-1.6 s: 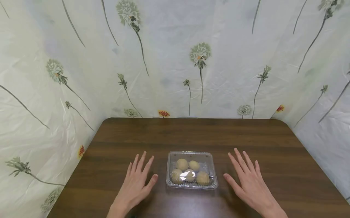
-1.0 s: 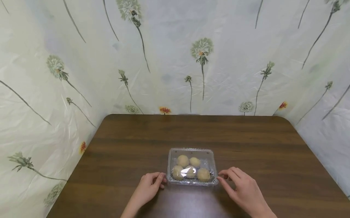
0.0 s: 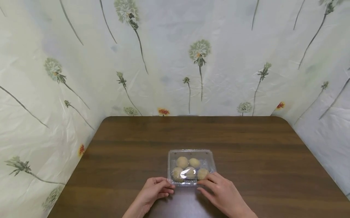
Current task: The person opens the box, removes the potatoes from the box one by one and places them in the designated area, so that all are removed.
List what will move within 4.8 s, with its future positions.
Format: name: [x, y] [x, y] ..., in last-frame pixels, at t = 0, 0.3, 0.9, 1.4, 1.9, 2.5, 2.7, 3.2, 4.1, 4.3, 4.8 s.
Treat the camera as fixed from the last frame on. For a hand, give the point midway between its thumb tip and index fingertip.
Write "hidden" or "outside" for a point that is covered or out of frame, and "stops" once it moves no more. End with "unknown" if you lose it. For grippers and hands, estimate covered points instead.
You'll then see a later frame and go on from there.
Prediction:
clear plastic clamshell box: [191, 167] [192, 168] [192, 167] [192, 166] [192, 164] [191, 156] stops
left hand: [179, 181] [179, 181] [179, 181] [179, 180] [180, 179] [175, 169] [175, 165] [179, 163] stops
right hand: [204, 183] [204, 183] [204, 182] [205, 181] [210, 167] [226, 170] [226, 173] [221, 172] [209, 169] [208, 170] [209, 172]

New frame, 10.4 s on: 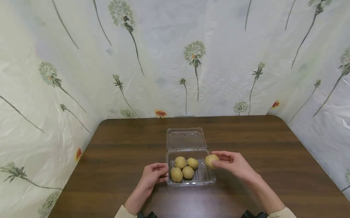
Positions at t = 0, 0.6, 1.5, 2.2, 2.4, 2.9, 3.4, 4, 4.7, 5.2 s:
small yellow potato: [212, 161] [220, 156] [228, 153] [231, 152] stops
right hand: [218, 156] [226, 151] [234, 148] [237, 147] [237, 147] [237, 147] [238, 147] [236, 147] [237, 147] [242, 151]

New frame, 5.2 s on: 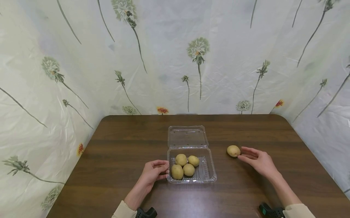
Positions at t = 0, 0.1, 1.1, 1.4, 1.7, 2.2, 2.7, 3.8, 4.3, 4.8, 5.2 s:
right hand: [244, 150] [245, 151] [243, 159] [239, 158] [233, 158] [226, 159] [222, 160] [216, 159] [215, 158] [212, 158] [208, 158]

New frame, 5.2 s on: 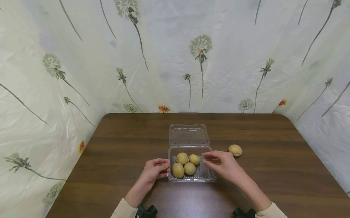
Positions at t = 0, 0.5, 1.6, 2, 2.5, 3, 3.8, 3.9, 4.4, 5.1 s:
right hand: [209, 157] [207, 157] [200, 155] [199, 155] [196, 154] [196, 156] [197, 156] [197, 156] [199, 156] [203, 158]

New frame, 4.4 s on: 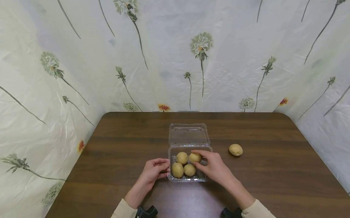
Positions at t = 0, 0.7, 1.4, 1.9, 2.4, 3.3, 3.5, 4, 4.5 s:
small yellow potato: [195, 157] [199, 159] [202, 161] [205, 161] [207, 161] [214, 161] [216, 162] [220, 162] [223, 163]
right hand: [199, 156] [203, 157] [207, 159] [209, 160] [211, 159] [218, 160] [220, 160] [223, 160] [227, 161]

